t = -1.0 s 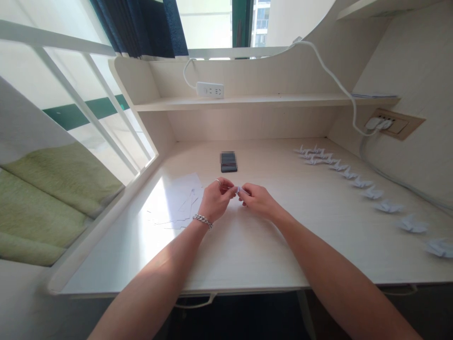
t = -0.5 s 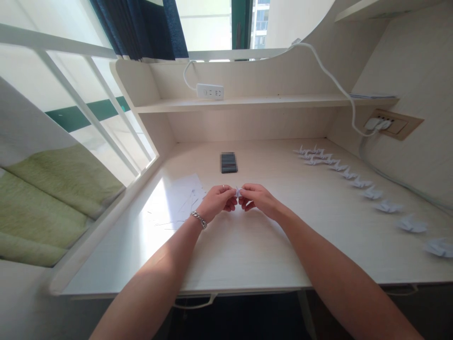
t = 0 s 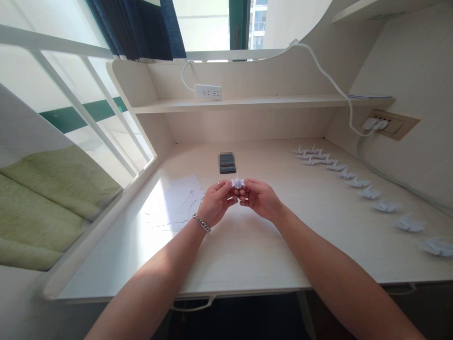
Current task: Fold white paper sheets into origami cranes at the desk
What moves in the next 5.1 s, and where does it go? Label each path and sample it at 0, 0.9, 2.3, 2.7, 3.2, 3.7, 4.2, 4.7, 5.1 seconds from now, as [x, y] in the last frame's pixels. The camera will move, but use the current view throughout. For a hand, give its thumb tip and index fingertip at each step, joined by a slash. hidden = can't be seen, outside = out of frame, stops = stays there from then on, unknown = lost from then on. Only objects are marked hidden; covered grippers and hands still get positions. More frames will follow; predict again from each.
white origami crane: [238, 184] [239, 189] [240, 183] [241, 182] [241, 186] [236, 184] [243, 181] [269, 173] [311, 168]
left hand: [234, 182]/[234, 189] [238, 186]/[235, 195] [230, 179]/[227, 187] [222, 176]/[218, 185] [234, 183]/[229, 190] [232, 181]/[229, 190] [234, 182]/[230, 192] [240, 198]/[237, 206] [241, 199]/[238, 206]
right hand: [243, 181]/[242, 188] [242, 187]/[243, 193] [247, 178]/[253, 185] [248, 177]/[253, 185] [248, 178]/[253, 186] [237, 188]/[241, 188] [248, 181]/[250, 186] [273, 174]/[273, 177] [316, 170]/[314, 171]

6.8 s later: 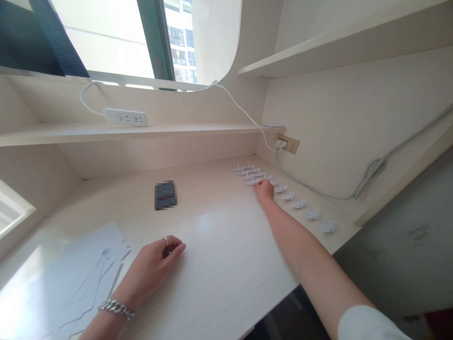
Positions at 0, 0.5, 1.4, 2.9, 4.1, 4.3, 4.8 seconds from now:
white paper sheet: [69, 276] [69, 276] [75, 288] [180, 243] [185, 242] [187, 242] [188, 249]
left hand: [185, 244]/[182, 253] [182, 248]/[180, 254] [62, 303]/[33, 324] [150, 244]/[149, 243] [155, 264]/[159, 244] [167, 264]/[173, 249] [177, 269]/[184, 270]
right hand: [256, 185]/[257, 184] [208, 219]/[209, 220] [192, 236]/[195, 237] [195, 226]/[195, 226] [202, 228]/[199, 220] [204, 229]/[200, 222] [203, 273]/[198, 255]

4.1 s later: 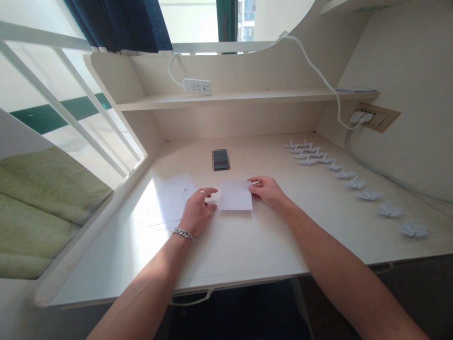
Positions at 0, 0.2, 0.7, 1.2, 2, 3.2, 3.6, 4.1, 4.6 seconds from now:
left hand: [213, 204]/[216, 192] [221, 207]/[227, 198] [229, 213]/[233, 215] [230, 213]/[231, 215] [228, 200]/[224, 197] [227, 202]/[222, 203] [227, 202]/[222, 205] [227, 201]/[227, 204] [227, 201]/[227, 206]
right hand: [249, 189]/[246, 183] [251, 190]/[248, 184] [248, 222]/[245, 208] [253, 209]/[248, 210] [250, 196]/[251, 194] [248, 196]/[253, 197] stops

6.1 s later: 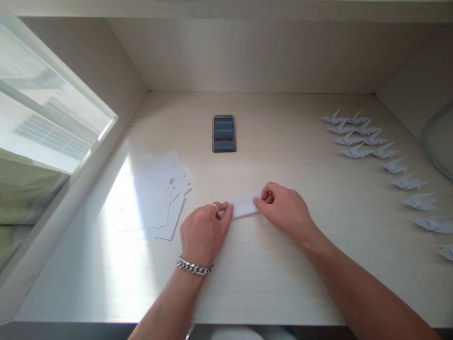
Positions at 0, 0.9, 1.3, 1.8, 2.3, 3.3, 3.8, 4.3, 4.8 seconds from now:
left hand: [228, 207]/[225, 208] [223, 207]/[221, 207] [218, 212]/[218, 207] [240, 234]/[239, 212] [236, 238]/[238, 216] [233, 217]/[234, 224] [241, 202]/[242, 204] [235, 202]/[230, 206] [236, 206]/[233, 210]
right hand: [258, 200]/[264, 202] [234, 228]/[230, 210] [234, 229]/[230, 210] [243, 234]/[241, 208] [232, 249]/[234, 215] [261, 225]/[254, 214] [255, 203]/[248, 206] [264, 206]/[263, 211] [252, 206]/[252, 212]

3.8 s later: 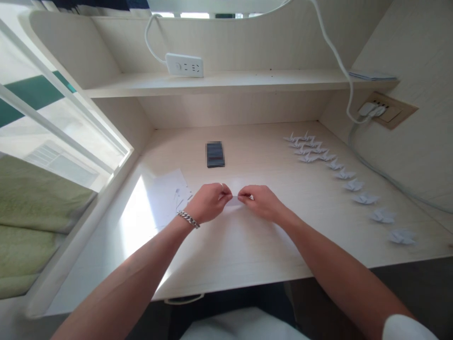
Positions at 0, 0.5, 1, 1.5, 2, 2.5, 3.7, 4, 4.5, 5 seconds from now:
white paper sheet: [234, 201] [232, 205] [233, 208] [234, 212] [245, 211] [240, 215] [242, 216] [243, 217] [237, 207] [241, 200]
left hand: [230, 197]/[232, 200] [226, 197]/[224, 203] [227, 200]/[226, 206] [228, 200]/[220, 213] [238, 204]/[234, 211] [237, 201]/[232, 208] [236, 200]/[235, 204] [237, 200]/[233, 205] [227, 193]/[224, 197] [237, 206]/[233, 210]
right hand: [241, 198]/[237, 201] [247, 198]/[247, 202] [239, 200]/[240, 206] [236, 206]/[238, 211] [239, 199]/[240, 200] [235, 200]/[237, 203] [239, 204]/[239, 211] [239, 203]/[242, 213] [240, 203]/[239, 205] [244, 194]/[246, 183]

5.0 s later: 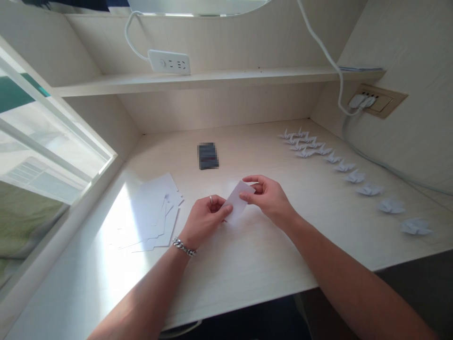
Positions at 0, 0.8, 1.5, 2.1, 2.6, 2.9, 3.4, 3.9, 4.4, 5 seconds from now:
white paper sheet: [238, 201] [229, 199] [224, 213] [219, 216] [216, 218] [217, 217] [220, 219] [219, 216] stops
left hand: [234, 207]/[230, 213] [227, 205]/[229, 194] [229, 200]/[226, 199] [224, 206]/[223, 202] [219, 204]/[220, 202] [220, 206]/[220, 206] [227, 207]/[226, 206] [222, 204]/[224, 197] stops
right hand: [240, 194]/[243, 182] [239, 197]/[239, 186] [233, 199]/[232, 201] [230, 203]/[227, 200] [234, 203]/[227, 197] [236, 198]/[229, 198] [227, 208]/[226, 206] [229, 207]/[226, 201] [226, 205]/[226, 203] [224, 211]/[227, 205]

